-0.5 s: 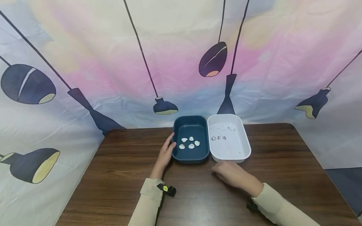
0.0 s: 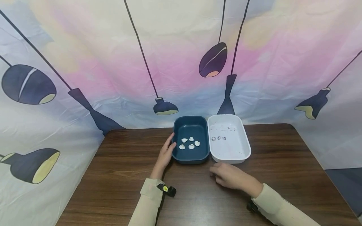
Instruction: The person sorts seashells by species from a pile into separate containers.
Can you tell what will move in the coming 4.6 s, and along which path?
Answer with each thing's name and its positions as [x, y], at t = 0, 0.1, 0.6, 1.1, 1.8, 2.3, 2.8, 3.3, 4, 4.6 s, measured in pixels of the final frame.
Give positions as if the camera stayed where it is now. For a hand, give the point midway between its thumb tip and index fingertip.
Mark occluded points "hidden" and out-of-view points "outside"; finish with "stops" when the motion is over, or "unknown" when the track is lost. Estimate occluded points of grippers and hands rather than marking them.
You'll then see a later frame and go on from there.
small seashell: hidden hidden hidden hidden [218, 165] [221, 155] [227, 141] [228, 139] [228, 139] [232, 139]
right hand: [211, 178] [211, 178] [210, 179] [210, 178] [214, 166] [217, 157] [222, 143] [224, 142] stops

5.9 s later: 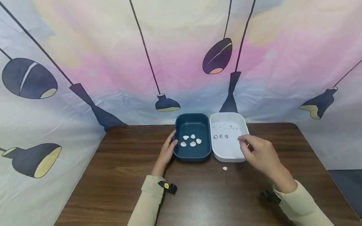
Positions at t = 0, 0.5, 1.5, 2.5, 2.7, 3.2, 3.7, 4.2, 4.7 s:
right hand: [237, 142] [221, 168] [222, 177] [221, 178] [220, 178] [227, 178] [225, 178] stops

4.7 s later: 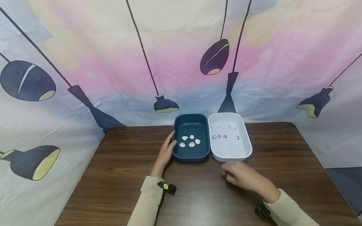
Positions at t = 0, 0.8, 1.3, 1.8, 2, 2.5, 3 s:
small pale seashell: hidden [230, 152] [230, 139] [227, 140] [226, 140] [228, 138] [229, 137]
right hand: [223, 177] [225, 153] [226, 141] [223, 143] [223, 143] [224, 140] [225, 138]

